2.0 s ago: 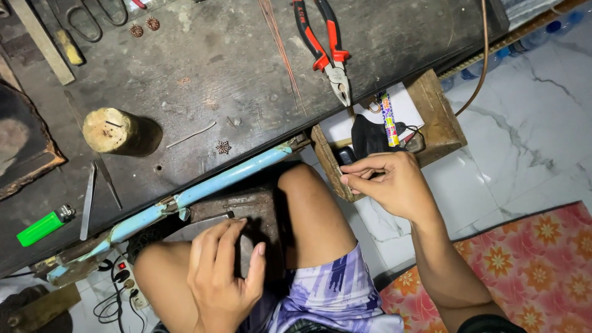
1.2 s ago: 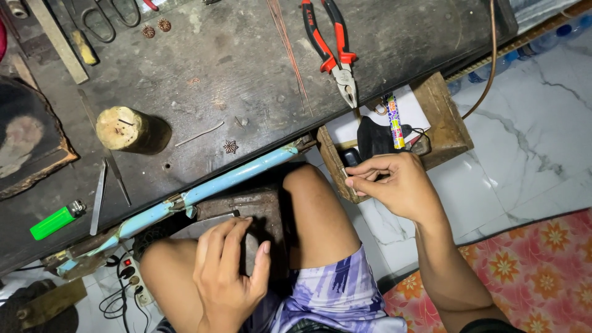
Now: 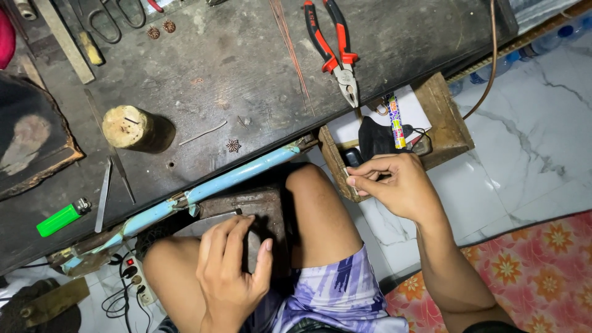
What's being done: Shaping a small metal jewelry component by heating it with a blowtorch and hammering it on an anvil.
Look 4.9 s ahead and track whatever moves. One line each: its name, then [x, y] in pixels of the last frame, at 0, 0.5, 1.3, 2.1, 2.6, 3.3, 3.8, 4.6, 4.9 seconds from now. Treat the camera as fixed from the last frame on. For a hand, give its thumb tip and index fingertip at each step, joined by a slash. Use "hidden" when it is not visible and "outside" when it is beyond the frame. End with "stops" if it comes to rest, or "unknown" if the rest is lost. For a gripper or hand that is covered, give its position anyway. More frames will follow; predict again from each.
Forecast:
small thin metal strip: [352, 180] [352, 181] [352, 181] [356, 182] [354, 182] [355, 182] [354, 182] [349, 230] [256, 306]
left hand: [268, 242]/[253, 217] [268, 242]/[253, 219] [268, 241]/[253, 218] [268, 242]/[253, 219] [268, 243]/[253, 220] [268, 243]/[253, 220] [269, 242]/[253, 220] [234, 326]/[218, 309] outside/[232, 322]
right hand: [353, 185]/[350, 176] [354, 184]/[352, 176] [353, 184]/[352, 176] [356, 183]/[353, 174] [356, 183]/[352, 174] [356, 183]/[352, 174] [355, 183]/[353, 174] [352, 227]/[344, 209] [274, 312]/[266, 304]

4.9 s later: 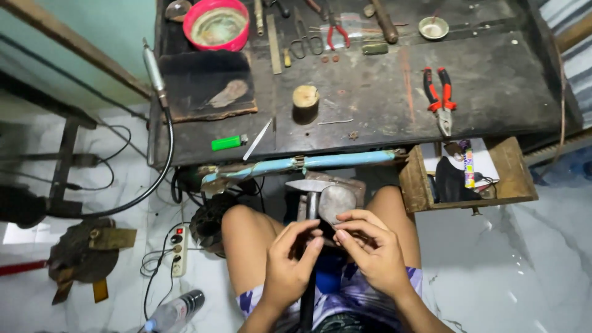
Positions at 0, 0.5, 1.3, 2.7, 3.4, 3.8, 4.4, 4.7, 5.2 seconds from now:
small thin metal strip: [331, 227] [303, 226] [292, 222] [211, 97] stops
metal blowtorch with hose: hidden hidden hidden hidden hidden [157, 143] [42, 249] [157, 239] [208, 201]
left hand: [319, 243]/[318, 224] [297, 229]/[300, 223] [283, 227]/[284, 219] [198, 103]/[199, 103] [147, 238]/[159, 240] [153, 137]/[150, 128] [48, 246]/[36, 246] [149, 239]/[141, 229] [215, 213]/[225, 201]
right hand: [341, 238]/[336, 232] [413, 219]/[410, 218] [360, 181]/[364, 170] [281, 186]/[285, 183] [285, 183]/[289, 179] [285, 182]/[289, 177] [277, 182]/[285, 178] [231, 231]/[218, 204] [235, 211]/[223, 215]

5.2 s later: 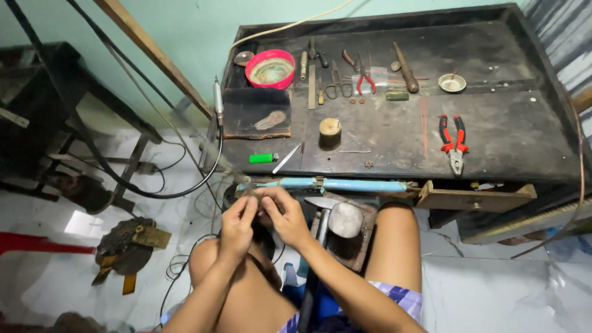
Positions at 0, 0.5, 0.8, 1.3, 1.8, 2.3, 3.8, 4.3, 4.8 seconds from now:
green lighter: [264, 158] [264, 147] [256, 150] [268, 144] [247, 150] stops
metal blowtorch with hose: [245, 183] [281, 181] [275, 184] [276, 181] [261, 173] [238, 164] [245, 163] stops
left hand: [248, 193]/[258, 188] [265, 149]/[262, 142] [244, 134]/[261, 145] [258, 134]/[267, 143] [249, 149]/[244, 141] [235, 168]/[226, 153] [236, 165]/[235, 161] stops
right hand: [264, 195]/[254, 198] [285, 201]/[276, 195] [281, 208]/[283, 181] [274, 212]/[283, 179] [263, 197]/[265, 164] [252, 214]/[254, 183] [267, 227]/[279, 225] stops

